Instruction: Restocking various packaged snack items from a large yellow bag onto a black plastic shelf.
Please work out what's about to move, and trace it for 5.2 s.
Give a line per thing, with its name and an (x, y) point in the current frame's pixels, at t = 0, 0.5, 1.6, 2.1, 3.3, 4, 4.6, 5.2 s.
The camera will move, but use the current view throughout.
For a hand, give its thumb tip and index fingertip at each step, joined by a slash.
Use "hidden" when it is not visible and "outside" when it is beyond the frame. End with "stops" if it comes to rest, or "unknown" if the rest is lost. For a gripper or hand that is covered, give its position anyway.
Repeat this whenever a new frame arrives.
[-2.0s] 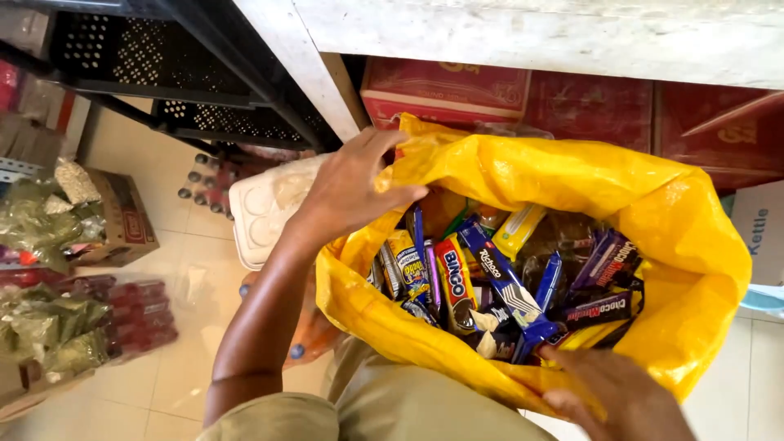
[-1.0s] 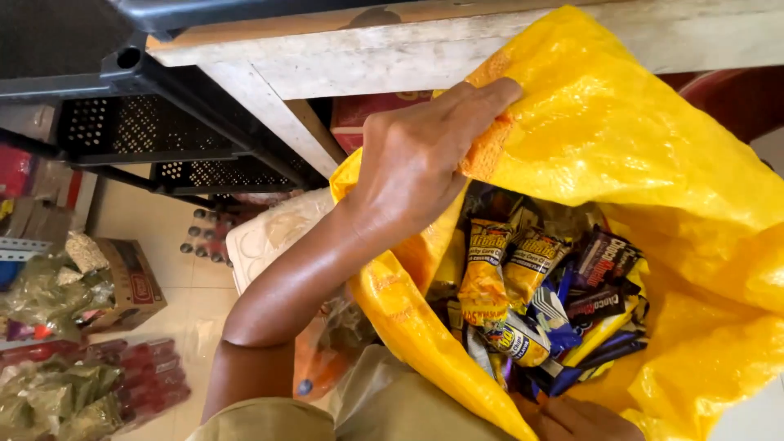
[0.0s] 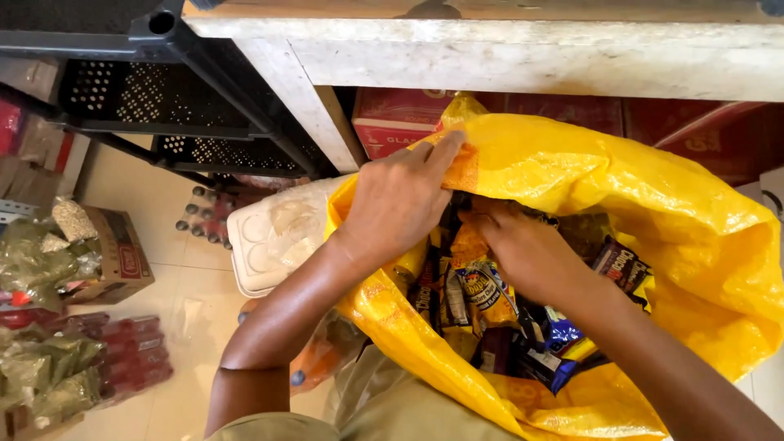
large yellow woven bag: (557, 276) (520, 258) (533, 266) (534, 264) (537, 273) stops
blue and yellow Special Mamon pack: hidden hidden hidden hidden hidden (473, 317) (554, 259) (588, 236)
left hand: (439, 186)/(455, 131) (405, 196)/(428, 144) (446, 411)/(438, 380) (457, 423)/(464, 396) (474, 328)/(474, 302) (477, 245)/(477, 221) (535, 293)/(550, 234) (568, 252)/(562, 187)
right hand: (497, 246)/(467, 213) (473, 286)/(470, 266) (600, 282)/(594, 269) (476, 300)/(466, 275) (462, 334)/(450, 317) (504, 338)/(478, 311) (605, 264)/(621, 248) (599, 251)/(629, 188)

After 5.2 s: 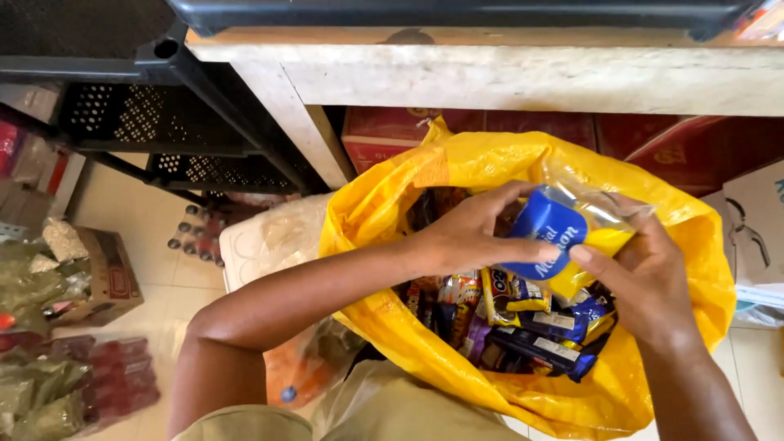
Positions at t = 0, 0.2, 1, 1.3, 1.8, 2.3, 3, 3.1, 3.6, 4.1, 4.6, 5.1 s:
blue and yellow Special Mamon pack: (566, 239) (642, 216) (636, 138) (603, 55) (537, 261) (476, 285) (477, 286) (477, 288) (471, 292) stops
Iced Gem biscuit packet: hidden hidden hidden hidden hidden hidden hidden hidden (518, 216) (545, 133) outside outside
left hand: (548, 251)/(542, 197) (534, 198)/(534, 197) (572, 192)/(561, 92) (552, 120)/(538, 50) (457, 252)/(478, 240) (472, 220)/(482, 220) (477, 210)/(479, 214) (476, 208)/(477, 212) (500, 193)/(515, 177) (495, 123)/(509, 43) outside outside
right hand: (577, 253)/(600, 198) (644, 240)/(685, 185) (609, 163)/(657, 91) (590, 92)/(610, 30) (547, 241)/(538, 218) (501, 273)/(501, 255) (504, 273)/(503, 258) (508, 271)/(508, 255) (543, 246)/(530, 200) (577, 132)/(570, 105) outside outside

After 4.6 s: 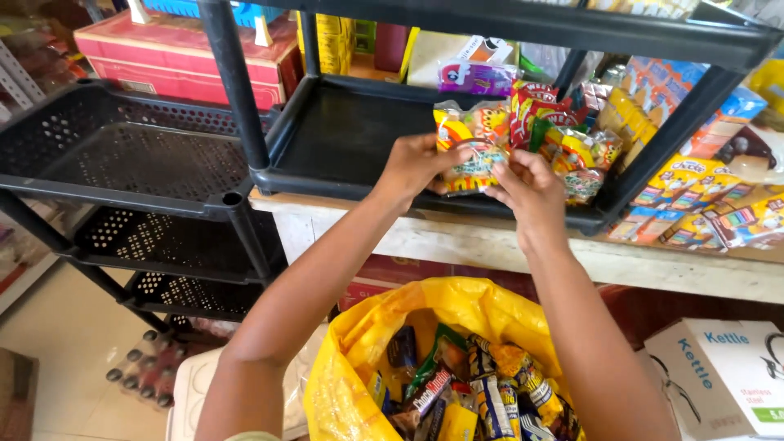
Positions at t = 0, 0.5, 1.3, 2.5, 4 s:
large yellow woven bag: (447, 374) (447, 374) (447, 374) (447, 374) (459, 397)
Iced Gem biscuit packet: (472, 148) (477, 101) (488, 109) hidden hidden
left hand: (467, 153)/(462, 153) (484, 105)/(472, 97) (483, 109)/(470, 97) (474, 161)/(467, 166) outside
right hand: (499, 167)/(504, 157) (482, 176)/(488, 187) (475, 180)/(480, 187) (475, 194)/(481, 195) (458, 406)/(449, 391)

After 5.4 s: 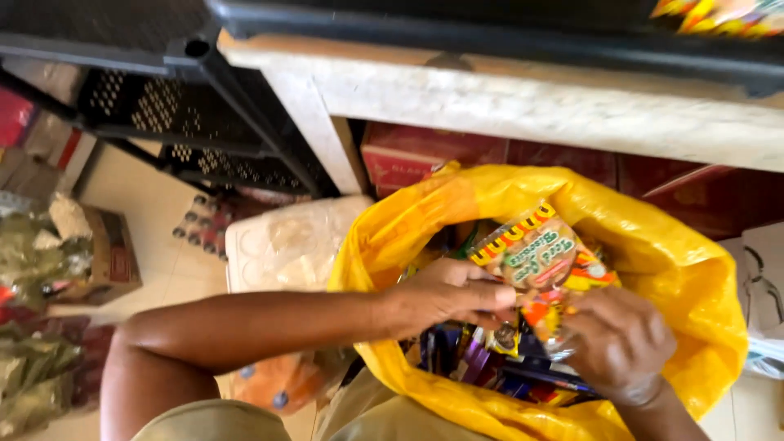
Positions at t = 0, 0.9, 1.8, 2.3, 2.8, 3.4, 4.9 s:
Iced Gem biscuit packet: (541, 263) (546, 254) (588, 160) outside outside outside outside
left hand: (510, 310)/(518, 309) (542, 285)/(538, 241) (567, 188)/(580, 134) (631, 17)/outside outside outside outside
right hand: (562, 316)/(573, 316) (596, 273)/(588, 245) (651, 207)/(646, 162) (734, 8)/outside outside outside outside

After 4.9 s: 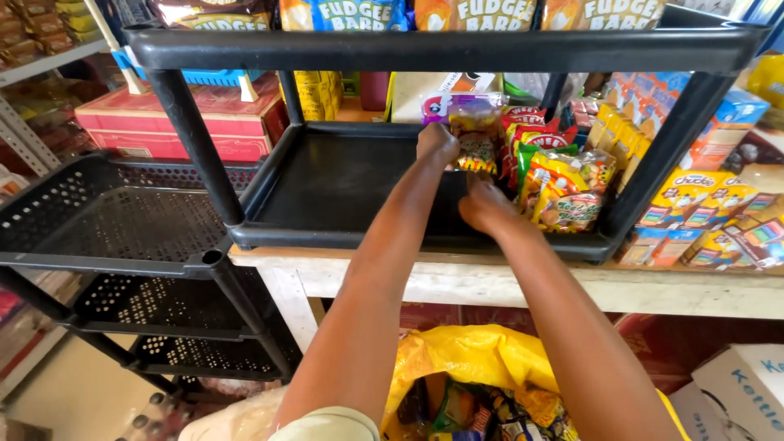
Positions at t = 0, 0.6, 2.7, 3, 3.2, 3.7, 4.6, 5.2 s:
right hand: (465, 198)/(465, 173) (473, 176)/(479, 161) (569, 401)/(567, 392) (579, 424)/(561, 397) (577, 419)/(565, 407) (533, 436)/(515, 414) outside outside

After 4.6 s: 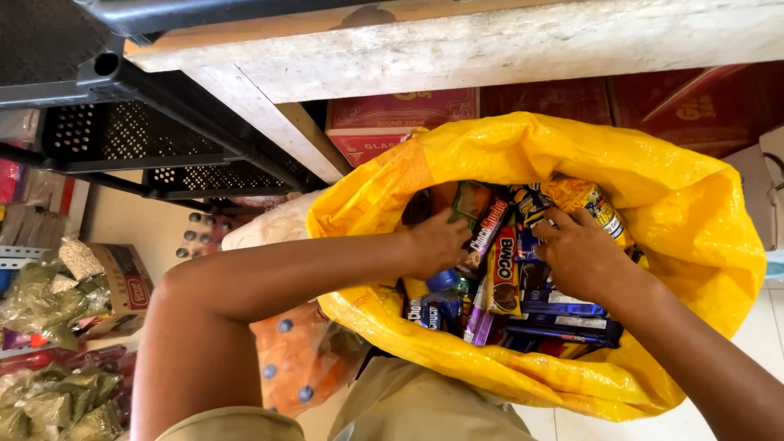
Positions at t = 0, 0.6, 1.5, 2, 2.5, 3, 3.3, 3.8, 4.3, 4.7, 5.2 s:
Iced Gem biscuit packet: hidden (474, 313) (486, 287) (501, 244) (506, 110) outside outside outside outside outside outside
left hand: (434, 267)/(457, 257) (391, 353)/(402, 339) (462, 318)/(461, 313) (473, 230)/(469, 214) (518, 186)/(520, 142) outside outside outside outside outside outside
right hand: (559, 272)/(548, 255) (521, 329)/(504, 320) (533, 317)/(512, 303) (541, 252)/(527, 219) (532, 141)/(540, 88) outside outside outside outside outside outside

